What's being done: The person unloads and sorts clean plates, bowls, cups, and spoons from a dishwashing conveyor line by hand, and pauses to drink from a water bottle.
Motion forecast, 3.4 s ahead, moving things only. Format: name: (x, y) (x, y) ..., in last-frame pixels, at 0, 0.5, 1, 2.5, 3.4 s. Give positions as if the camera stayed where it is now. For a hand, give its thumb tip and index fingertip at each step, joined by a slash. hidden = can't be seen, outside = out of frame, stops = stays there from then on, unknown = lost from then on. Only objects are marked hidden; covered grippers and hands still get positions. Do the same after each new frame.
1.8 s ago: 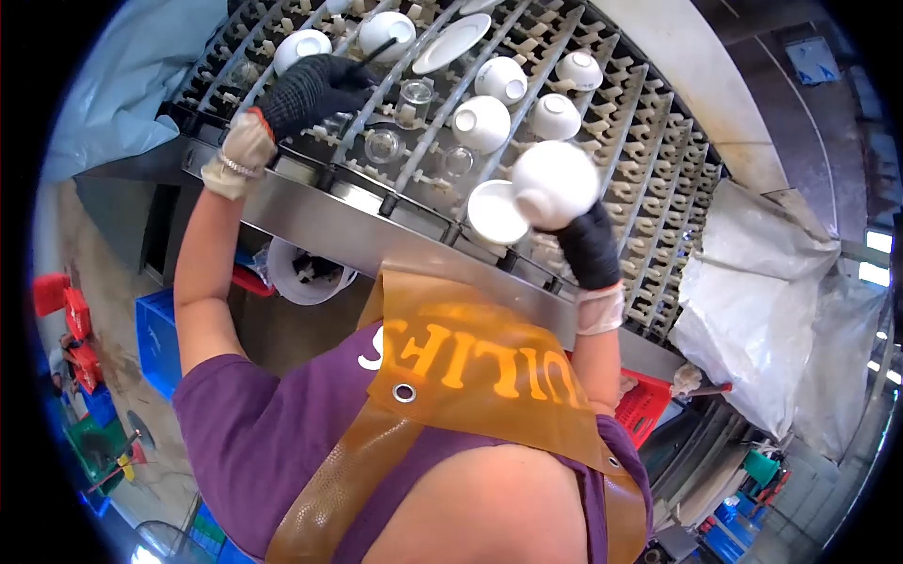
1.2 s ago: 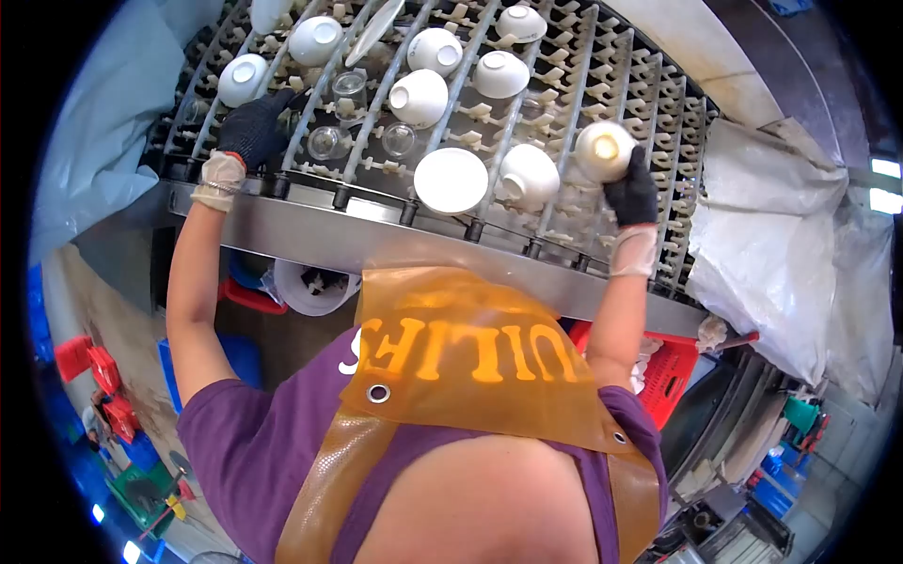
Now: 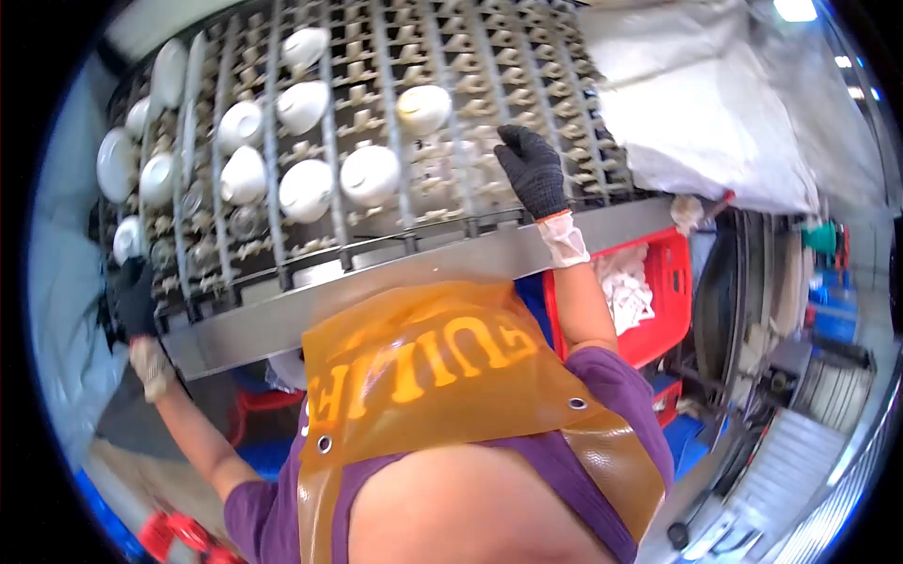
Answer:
white plate: hidden (533, 92) (523, 74) stops
black chopstick: hidden (334, 278) (406, 284) hidden hidden
left hand: (145, 270)/(140, 262) (228, 229)/(246, 216) (301, 250)/(314, 223) (598, 234)/(596, 205) (615, 259)/(612, 243)
right hand: (498, 152)/(503, 135) (556, 110)/(570, 105) (577, 105)/(579, 100) (621, 246)/(626, 235) (642, 251)/(643, 255)

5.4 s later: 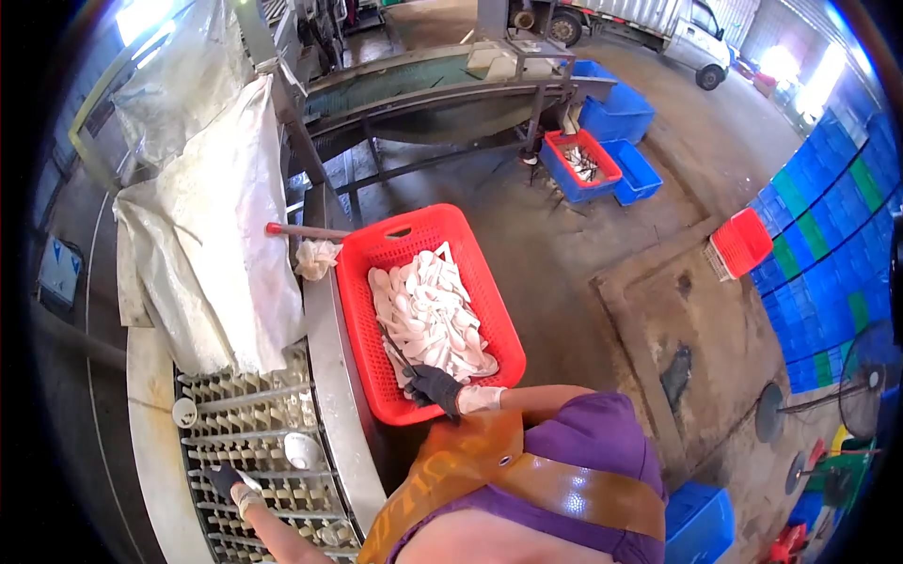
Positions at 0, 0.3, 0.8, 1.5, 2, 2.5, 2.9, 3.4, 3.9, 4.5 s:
white plate: (234, 475) (238, 482) (253, 511) stops
white teacup: (185, 412) (185, 412) (185, 412) (185, 412) (214, 458) (257, 487) stops
left hand: (223, 466)/(206, 464) (229, 470)/(210, 473) (323, 538)/(307, 542) outside outside outside (383, 561)/(373, 563) (377, 548)/(367, 551) (372, 537)/(362, 540) (363, 526)/(353, 529)
right hand: (409, 377)/(402, 374) (499, 124)/(498, 125) (322, 383)/(316, 380) (230, 482)/(224, 479) (199, 463)/(199, 464) (280, 417)/(270, 407) (288, 426)/(271, 409) (283, 415)/(268, 413) (270, 335)/(257, 336) (257, 335)/(246, 335)

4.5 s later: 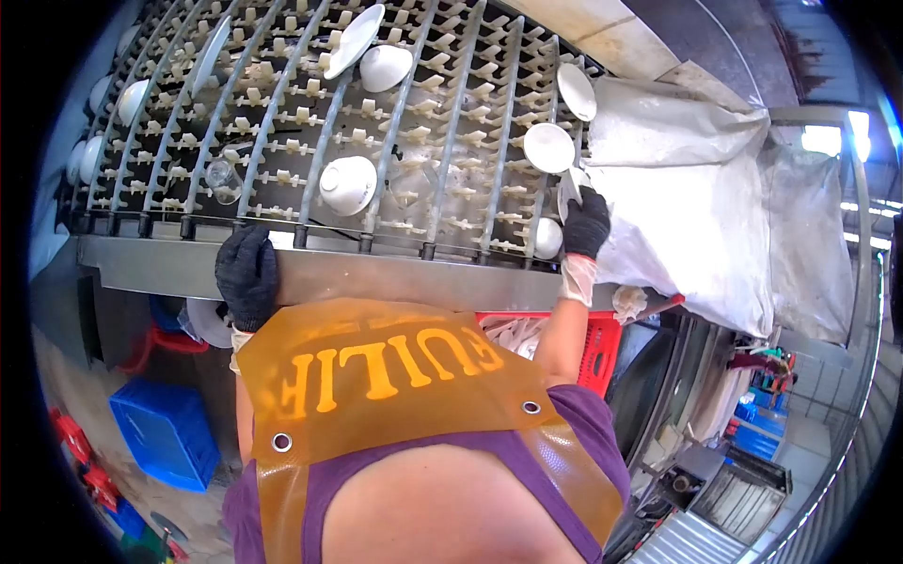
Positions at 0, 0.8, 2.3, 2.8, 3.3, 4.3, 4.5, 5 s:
small white bowl: (549, 147) (530, 135) (481, 126) stops
white plate with food stain: (570, 195) (475, 193) stops
clear drinking glass: hidden hidden hidden (591, 174) (527, 130) stops
left hand: (262, 245)/(260, 230) (384, 234)/(390, 201) (268, 266)/(261, 265) (305, 261)/(294, 260) (322, 261)/(315, 263) (364, 264)/(354, 265) (376, 265)/(367, 265) (390, 264)/(382, 264)
right hand: (568, 204)/(577, 190) (515, 159)/(522, 141) (583, 200)/(604, 189) (582, 193)/(598, 176) (549, 155)/(558, 139) (563, 211)/(565, 187) (573, 198)/(581, 184) (598, 241)/(597, 230)

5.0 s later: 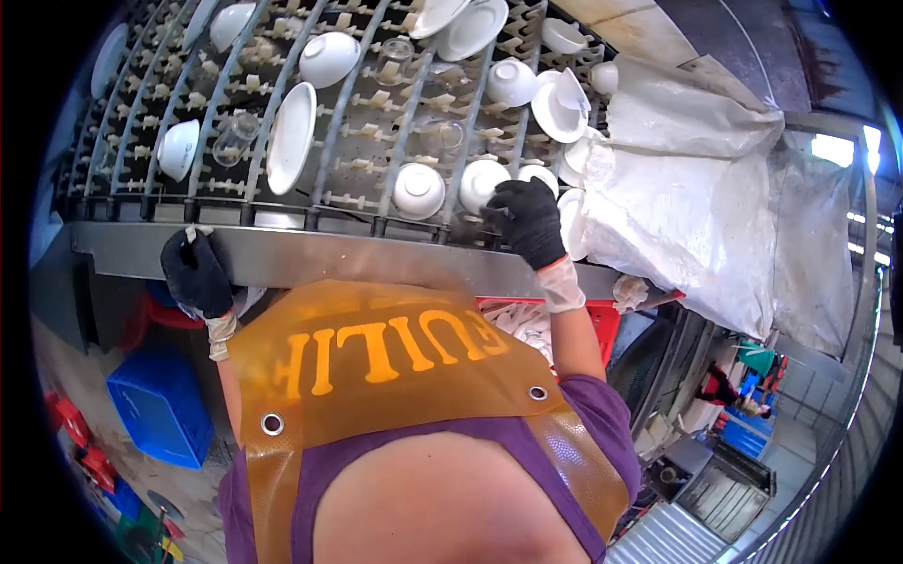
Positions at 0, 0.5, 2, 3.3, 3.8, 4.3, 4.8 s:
white teacup: (570, 93) (550, 50) (507, 40) stops
white plate: hidden hidden hidden (597, 140) (601, 141) (630, 125) (630, 125)
left hand: (194, 231)/(189, 231) (207, 235)/(201, 234) (256, 242)/(246, 241) (306, 244)/(297, 244) (327, 246)/(318, 246) (336, 250)/(327, 249) (358, 253)/(352, 252)
right hand: (505, 196)/(501, 179) (555, 49)/(571, 37) (585, 81)/(596, 80) (622, 126)/(628, 120) (605, 129)/(609, 118) (636, 112)/(642, 115) (658, 102)/(665, 100)

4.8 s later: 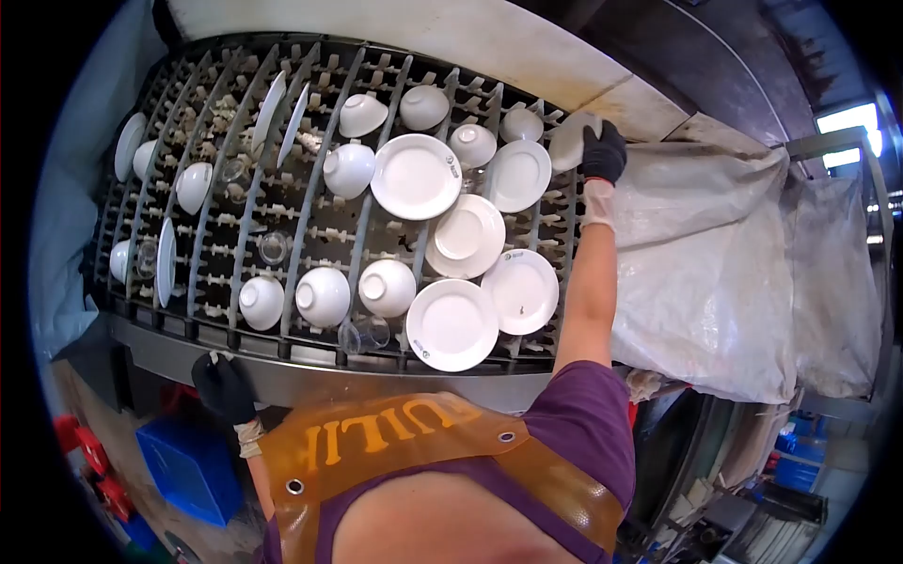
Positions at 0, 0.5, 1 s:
white plate: (573, 141) (541, 142) (541, 142)
white plate with logo: (416, 176) (418, 168) (392, 170)
left hand: (214, 358)/(213, 356) (230, 362)/(225, 362) (240, 366)/(235, 366)
right hand: (581, 128)/(595, 122) (437, 140)/(444, 126) (468, 224)/(473, 194)

